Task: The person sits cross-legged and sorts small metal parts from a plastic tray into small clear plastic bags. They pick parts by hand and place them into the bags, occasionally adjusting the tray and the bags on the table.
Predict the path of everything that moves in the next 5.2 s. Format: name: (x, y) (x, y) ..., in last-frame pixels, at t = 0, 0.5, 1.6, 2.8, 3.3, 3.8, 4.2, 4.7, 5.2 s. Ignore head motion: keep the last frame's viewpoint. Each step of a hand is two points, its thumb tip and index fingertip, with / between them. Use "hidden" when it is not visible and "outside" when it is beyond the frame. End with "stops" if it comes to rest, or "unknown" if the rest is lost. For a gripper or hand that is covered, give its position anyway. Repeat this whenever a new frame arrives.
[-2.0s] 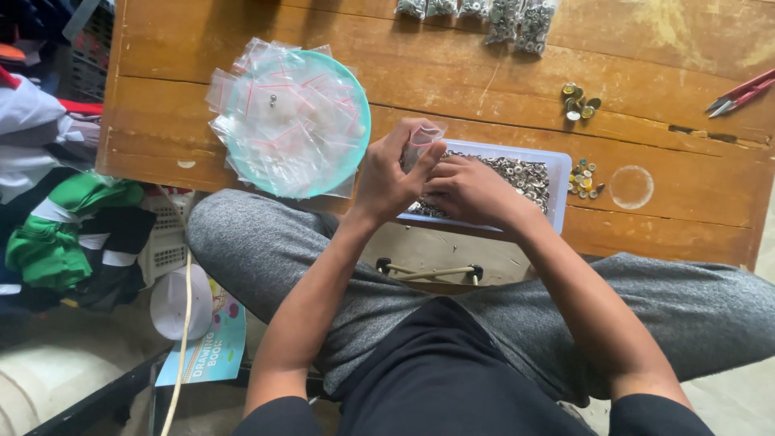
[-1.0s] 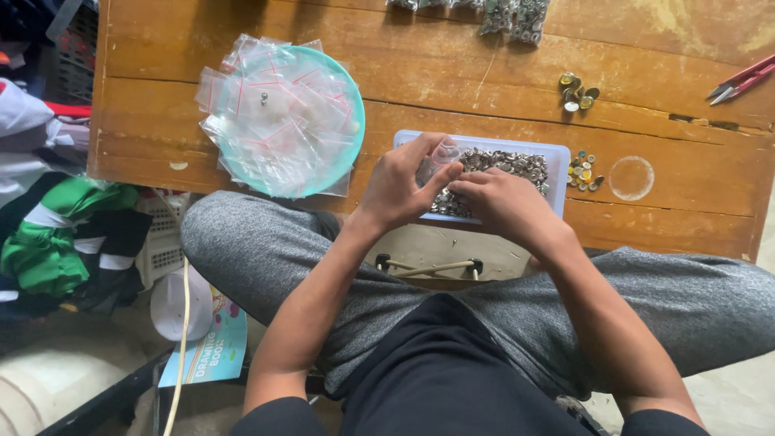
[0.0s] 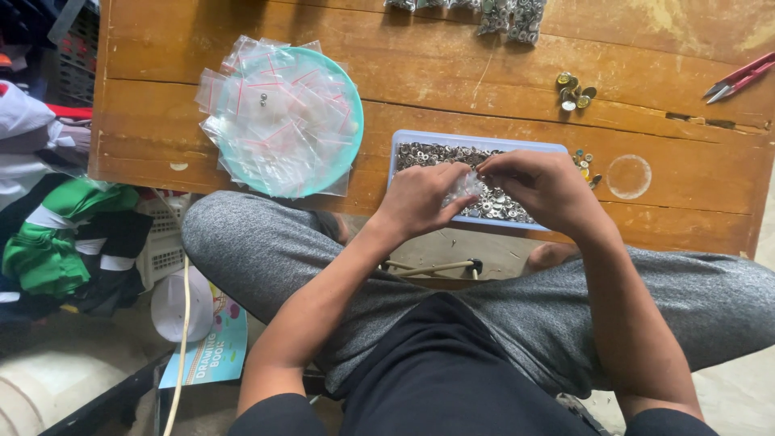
left hand: (471, 201)/(470, 173) (477, 198)/(474, 170) (480, 198)/(478, 174) (483, 208)/(484, 185) (482, 209)/(481, 187) (489, 203)/(484, 161) (483, 194)/(476, 164) (487, 190)/(484, 159) (484, 187)/(480, 159)
right hand: (497, 182)/(482, 168) (501, 175)/(485, 163) (493, 182)/(481, 176) (494, 187)/(483, 179) (489, 183)/(479, 179) (487, 195)/(467, 184) (500, 176)/(484, 162) (474, 185)/(468, 174) (500, 184)/(483, 171)

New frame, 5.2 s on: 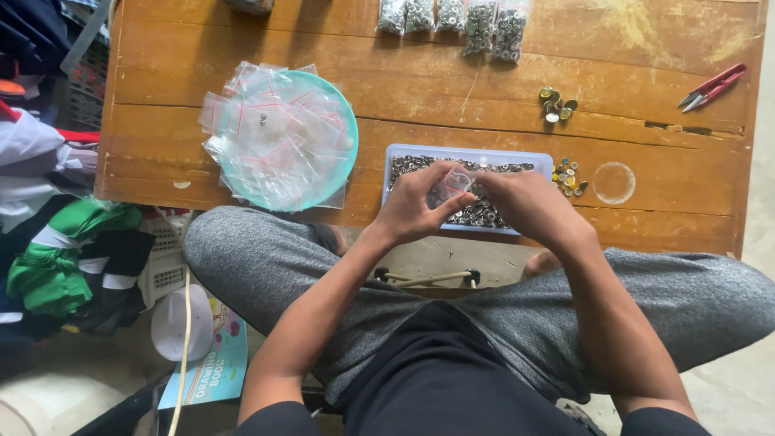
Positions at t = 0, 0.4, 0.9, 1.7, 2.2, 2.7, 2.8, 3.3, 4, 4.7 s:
small clear zip bag of metal parts: (451, 187) (451, 188) (453, 189) (454, 193) (459, 202) (457, 201) (458, 201) (457, 202) (452, 192) (454, 191)
left hand: (473, 198)/(469, 171) (473, 199)/(469, 174) (474, 200)/(468, 175) (472, 204)/(467, 181) (472, 217)/(467, 189) (471, 215)/(468, 187) (473, 215)/(468, 188) (475, 214)/(471, 189) (467, 202)/(465, 181) (469, 201)/(465, 181)
right hand: (491, 195)/(473, 183) (494, 184)/(489, 181) (495, 189)/(490, 186) (496, 194)/(489, 188) (489, 197)/(479, 191) (485, 200)/(471, 190) (484, 199)/(469, 188) (482, 201)/(464, 188) (458, 204)/(466, 207) (488, 189)/(479, 189)

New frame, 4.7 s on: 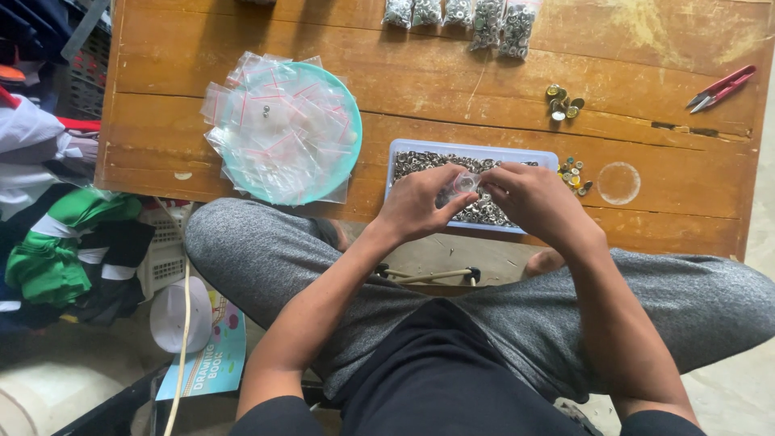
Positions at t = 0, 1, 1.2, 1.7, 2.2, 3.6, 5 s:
right hand: (492, 187)/(483, 187) (488, 188)/(474, 175) (495, 176)/(475, 175) (492, 178)/(479, 169) (492, 183)/(482, 158) (484, 200)/(474, 191) (483, 187)/(470, 182)

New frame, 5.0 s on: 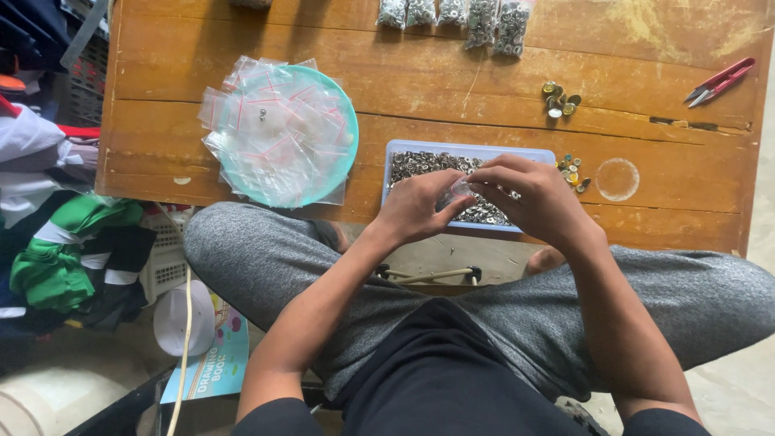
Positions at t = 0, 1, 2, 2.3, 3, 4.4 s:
right hand: (480, 186)/(467, 181) (473, 209)/(475, 206) (490, 175)/(480, 157) (483, 182)/(482, 170) (487, 173)/(473, 170) (479, 193)/(477, 187)

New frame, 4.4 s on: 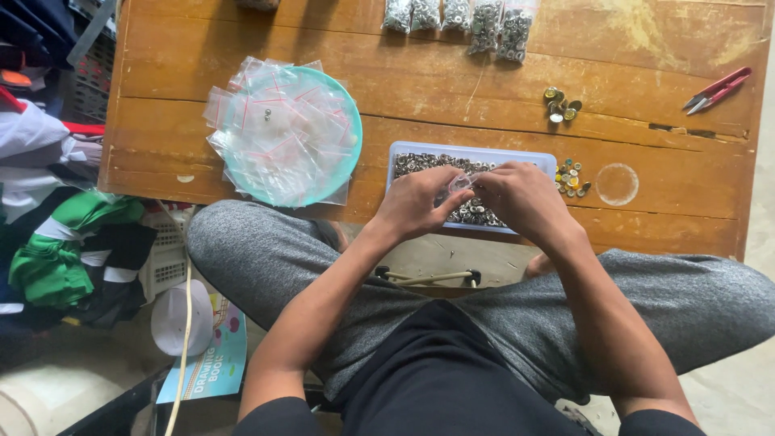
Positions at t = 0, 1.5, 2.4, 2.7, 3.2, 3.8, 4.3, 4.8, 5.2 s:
left hand: (468, 194)/(465, 180) (473, 198)/(465, 187) (476, 195)/(476, 180) (471, 194)/(471, 178) (471, 191)/(465, 175) (473, 200)/(466, 184) (477, 209)/(475, 175) (475, 203)/(468, 187) (470, 188)/(465, 175)
right hand: (481, 196)/(478, 190) (471, 179)/(464, 173) (495, 200)/(487, 186) (496, 181)/(489, 177) (492, 176)/(478, 167) (475, 184)/(462, 171) (475, 187)/(472, 183) (486, 179)/(477, 177) (504, 166)/(500, 136)

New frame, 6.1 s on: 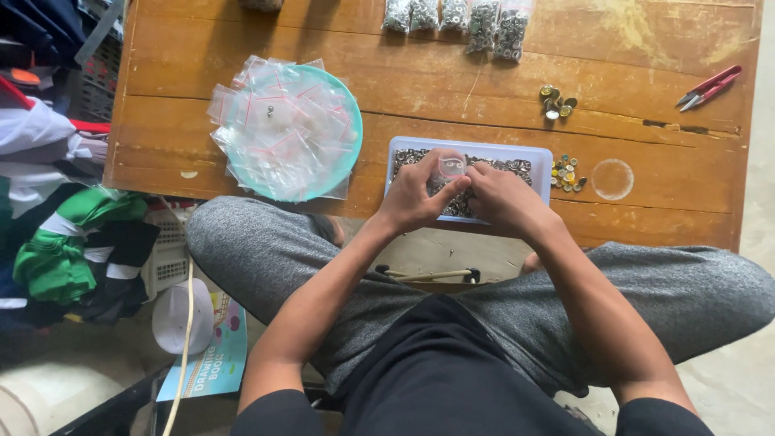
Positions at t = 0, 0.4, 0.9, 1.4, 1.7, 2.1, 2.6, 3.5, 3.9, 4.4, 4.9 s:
small clear zip bag of metal parts: (448, 171) (451, 179) (450, 182) (451, 180) (453, 181) (460, 196) (461, 198) (442, 171) (440, 170) (451, 175) (454, 181)
left hand: (469, 184)/(462, 163) (476, 193)/(470, 163) (473, 189)/(470, 166) (469, 191)/(466, 165) (470, 193)/(467, 167) (479, 208)/(473, 185) (478, 211)/(465, 196) (461, 173)/(457, 158) (464, 175)/(444, 161) (471, 183)/(456, 175) (472, 189)/(463, 178)
right hand: (475, 206)/(472, 182) (483, 186)/(473, 177) (482, 182)/(474, 179) (481, 181)/(479, 176) (482, 170)/(475, 166) (477, 179)/(470, 174) (473, 178)/(466, 174) (468, 207)/(465, 197) (483, 186)/(479, 181) (488, 182)/(481, 179) (491, 163)/(480, 157)

